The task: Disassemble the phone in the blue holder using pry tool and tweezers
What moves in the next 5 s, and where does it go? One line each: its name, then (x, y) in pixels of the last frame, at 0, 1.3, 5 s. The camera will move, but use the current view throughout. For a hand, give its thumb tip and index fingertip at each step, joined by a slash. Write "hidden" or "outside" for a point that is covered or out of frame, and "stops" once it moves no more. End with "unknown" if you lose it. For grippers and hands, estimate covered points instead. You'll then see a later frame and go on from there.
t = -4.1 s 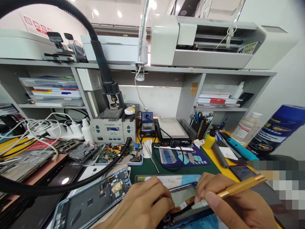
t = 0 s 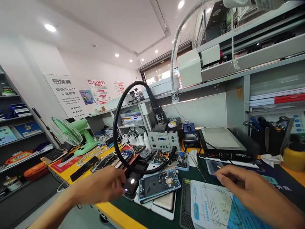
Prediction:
gold-handled pry tool: (220, 168) (225, 170) (227, 169)
dark blue phone frame with orange flex cable: (119, 167) (125, 157) (125, 157)
light blue opened phone: (160, 184) (213, 197) (227, 198)
left hand: (125, 189)/(124, 185) (193, 195)/(207, 179) (204, 184)/(217, 183)
right hand: (216, 176)/(216, 182) (229, 193)/(217, 181) (239, 188)/(237, 192)

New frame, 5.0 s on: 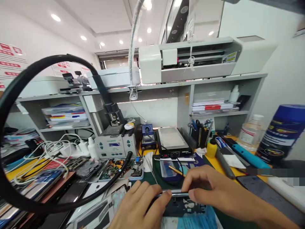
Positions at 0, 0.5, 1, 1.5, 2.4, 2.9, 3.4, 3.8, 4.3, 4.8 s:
gold-handled pry tool: (176, 170) (176, 170) (177, 170) (176, 171) (176, 171) (184, 176) (182, 171) (181, 165) (154, 161) (131, 156)
light blue opened phone: (175, 205) (177, 207) (175, 205) (177, 216) (178, 216) (178, 218) (178, 220) (177, 221) outside outside
right hand: (186, 194)/(184, 197) (193, 205)/(187, 202) (187, 195)/(181, 195) (184, 195)/(174, 196) (187, 199)/(174, 198) (198, 169)/(202, 176) (189, 175)/(196, 180) (178, 179)/(183, 181) (174, 174)/(171, 174) outside

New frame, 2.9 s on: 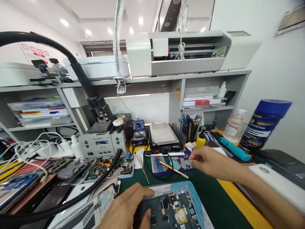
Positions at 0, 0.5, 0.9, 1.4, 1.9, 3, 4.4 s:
gold-handled pry tool: (174, 170) (173, 166) (170, 160) (143, 158) (118, 154) (118, 150) (106, 146)
light blue opened phone: (167, 213) (166, 215) (166, 216) outside outside (168, 210) (161, 206)
right hand: (187, 163)/(191, 169) (179, 169)/(186, 172) (167, 175)/(172, 175) (164, 170)/(161, 169) outside outside/(163, 191) (142, 173)/(144, 166)

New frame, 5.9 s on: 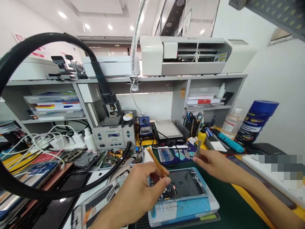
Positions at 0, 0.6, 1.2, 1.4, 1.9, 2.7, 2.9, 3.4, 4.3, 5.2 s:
gold-handled pry tool: (158, 164) (157, 184) (159, 189) (160, 188) (160, 184) (160, 181) (161, 181) (156, 178) (150, 179) (153, 183)
metal tweezers: (199, 148) (196, 173) (195, 179) (196, 179) (196, 179) (197, 177) (196, 177) (198, 176) stops
left hand: (169, 177)/(170, 181) (171, 193)/(174, 197) (171, 197)/(176, 196) (171, 198)/(176, 196) (172, 193)/(174, 195) (172, 191)/(173, 197) (172, 192)/(173, 198) (170, 188)/(171, 195) (161, 189)/(164, 193) (163, 192)/(168, 193)
right hand: (192, 156)/(202, 164) (181, 184)/(187, 196) (180, 189)/(182, 202) (181, 188)/(183, 202) (182, 189)/(182, 202) (182, 185)/(183, 197) (182, 186)/(183, 198) (183, 184)/(184, 197) (183, 190)/(185, 200) (184, 189)/(185, 199)

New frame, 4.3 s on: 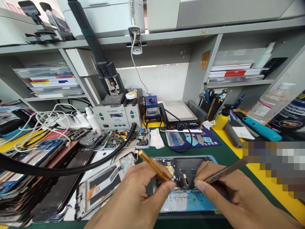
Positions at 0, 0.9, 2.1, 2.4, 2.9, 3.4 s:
gold-handled pry tool: (156, 167) (159, 171) stops
metal tweezers: (222, 173) (223, 173) (225, 173) (227, 173) (229, 174) (229, 175)
right hand: (198, 183)/(200, 194) (200, 183)/(200, 194) (200, 182)/(200, 195) (201, 184)/(206, 199) (200, 182)/(199, 196) (201, 184)/(199, 196)

